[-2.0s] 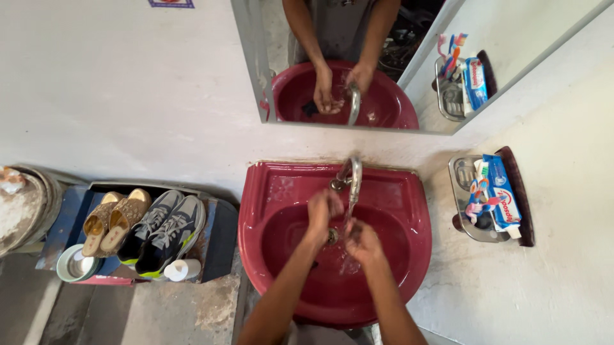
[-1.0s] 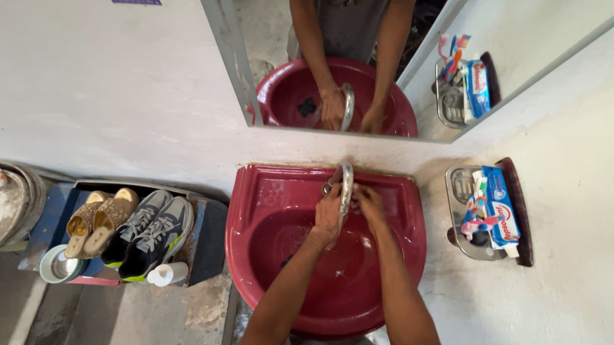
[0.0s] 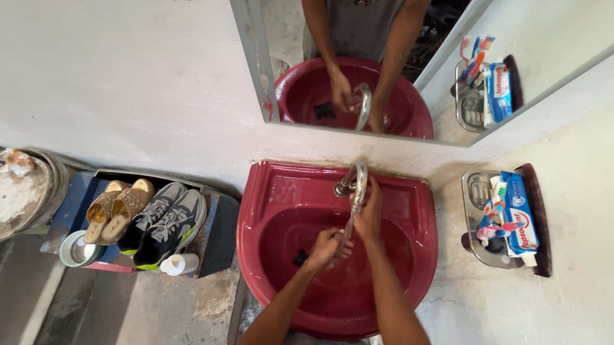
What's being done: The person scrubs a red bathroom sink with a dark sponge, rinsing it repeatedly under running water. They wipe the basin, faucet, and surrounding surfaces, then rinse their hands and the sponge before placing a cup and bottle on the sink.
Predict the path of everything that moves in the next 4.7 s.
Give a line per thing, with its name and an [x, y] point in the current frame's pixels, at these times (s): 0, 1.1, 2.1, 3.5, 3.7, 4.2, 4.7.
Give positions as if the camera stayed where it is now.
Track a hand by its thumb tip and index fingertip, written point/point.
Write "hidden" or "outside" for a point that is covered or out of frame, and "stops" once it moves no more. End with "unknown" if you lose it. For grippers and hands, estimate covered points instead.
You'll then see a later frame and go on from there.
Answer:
left hand: [342, 231]/[349, 235] [344, 229]/[350, 227] [357, 198]/[362, 190] [343, 200]/[342, 195] [349, 218]/[348, 221] [325, 222]/[338, 219] [334, 212]/[346, 219]
right hand: [354, 199]/[367, 183] [352, 223]/[346, 219] [370, 202]/[372, 191] [363, 198]/[362, 194] [366, 216]/[364, 212] [363, 231]/[350, 223] [361, 219]/[354, 216]

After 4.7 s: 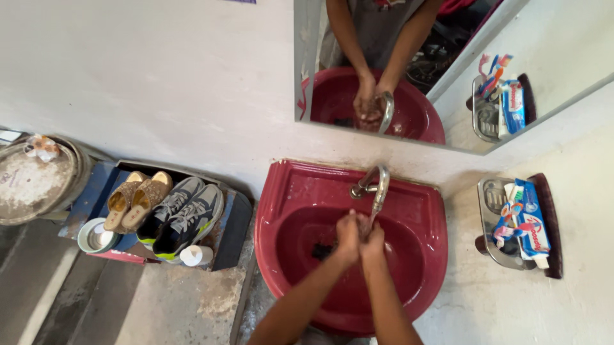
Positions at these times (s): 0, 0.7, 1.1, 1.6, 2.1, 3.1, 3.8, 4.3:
left hand: [350, 211]/[361, 218] [395, 178]/[405, 178] [349, 226]/[358, 237] [345, 195]/[354, 196] [342, 226]/[345, 230] [419, 237]/[433, 232] [362, 258]/[370, 256] [364, 254]/[370, 252]
right hand: [372, 221]/[366, 217] [412, 178]/[396, 178] [357, 246]/[350, 242] [425, 188]/[413, 184] [349, 238]/[344, 236] [450, 223]/[449, 215] [424, 233]/[442, 220] [389, 199]/[415, 191]

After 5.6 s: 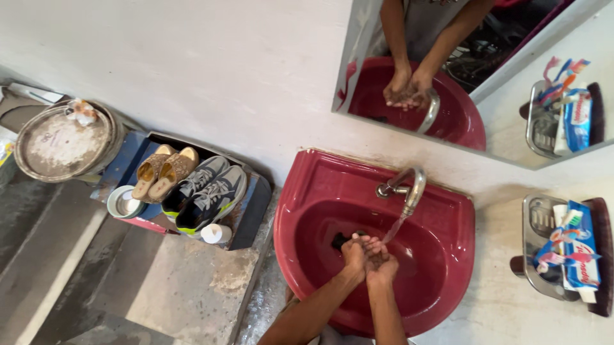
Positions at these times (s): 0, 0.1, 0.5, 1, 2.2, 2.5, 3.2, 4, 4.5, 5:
left hand: [359, 234]/[368, 239] [359, 234]/[368, 238] [315, 223]/[328, 226] [313, 185]/[299, 170] [342, 203]/[324, 176] [340, 217]/[338, 186] [367, 245]/[376, 249] [335, 188]/[325, 176] [370, 229]/[380, 238] [333, 223]/[342, 226]
right hand: [386, 253]/[383, 245] [388, 254]/[382, 244] [343, 230]/[335, 225] [349, 205]/[340, 202] [401, 265]/[390, 260] [394, 256]/[385, 254] [396, 258]/[384, 251] [339, 185]/[328, 184] [395, 258]/[390, 247] [365, 233]/[349, 225]

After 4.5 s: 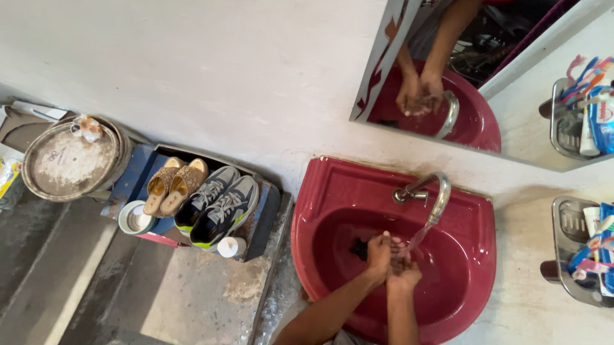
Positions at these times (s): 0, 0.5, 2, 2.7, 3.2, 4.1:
left hand: [386, 232]/[397, 241] [349, 228]/[358, 231] [317, 272]/[322, 259] [390, 315]/[366, 305] [410, 315]/[407, 297] [396, 304]/[386, 278]
right hand: [412, 260]/[407, 249] [381, 236]/[364, 229] [323, 282]/[331, 278] [442, 284]/[444, 262] [431, 314]/[429, 304] [406, 267]/[411, 254]

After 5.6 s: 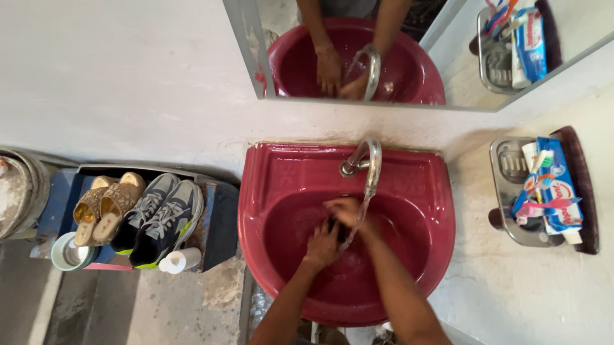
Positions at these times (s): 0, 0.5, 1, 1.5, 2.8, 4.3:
dark sponge: [338, 228] [334, 268] [333, 237] [365, 231] [247, 220] [271, 245]
left hand: [342, 251]/[336, 222] [328, 272]/[325, 265] [327, 231]/[333, 228] [359, 217]/[364, 221] [247, 225]/[247, 223] [270, 247]/[269, 239]
right hand: [328, 207]/[325, 205] [364, 216]/[367, 209] [347, 227]/[341, 233] [384, 239]/[371, 240] [294, 204]/[285, 202] [322, 225]/[320, 231]

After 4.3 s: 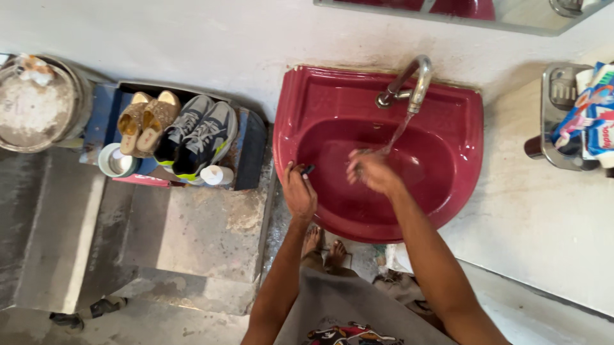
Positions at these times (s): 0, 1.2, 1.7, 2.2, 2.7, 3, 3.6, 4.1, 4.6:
dark sponge: [306, 171] [309, 174] [319, 178] [318, 175] [310, 180] [311, 178] [308, 178] [309, 178] [301, 177]
left hand: [304, 174]/[302, 168] [306, 178]/[306, 171] [313, 183]/[313, 175] [312, 179]/[310, 173] [303, 182]/[304, 177] [304, 182]/[304, 173] [302, 182]/[302, 176] [304, 181]/[303, 176] [297, 184]/[294, 177]
right hand: [352, 159]/[350, 165] [413, 148]/[405, 158] [439, 159]/[433, 157] [374, 201]/[384, 185] [368, 169]/[372, 149] [308, 178]/[317, 163] [382, 153]/[358, 146] [351, 209]/[351, 191] [381, 108]/[370, 118]

